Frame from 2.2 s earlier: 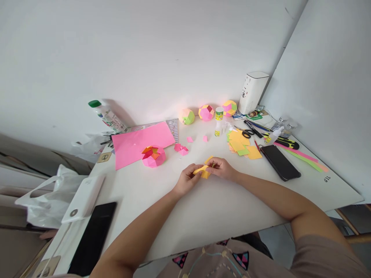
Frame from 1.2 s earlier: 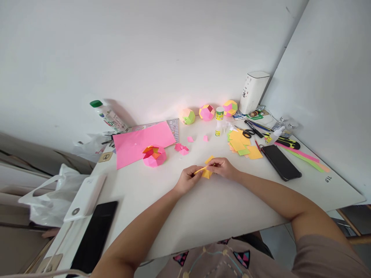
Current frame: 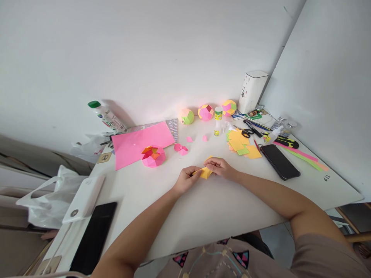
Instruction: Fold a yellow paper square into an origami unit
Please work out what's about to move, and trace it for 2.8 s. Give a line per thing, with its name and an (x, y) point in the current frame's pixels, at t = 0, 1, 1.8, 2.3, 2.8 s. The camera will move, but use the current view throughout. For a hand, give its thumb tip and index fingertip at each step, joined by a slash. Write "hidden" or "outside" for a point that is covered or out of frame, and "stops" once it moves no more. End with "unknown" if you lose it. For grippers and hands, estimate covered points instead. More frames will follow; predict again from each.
left hand: (202, 171)/(204, 174) (202, 172)/(203, 169) (202, 170)/(201, 172) (199, 169)/(196, 171) (203, 171)/(201, 172)

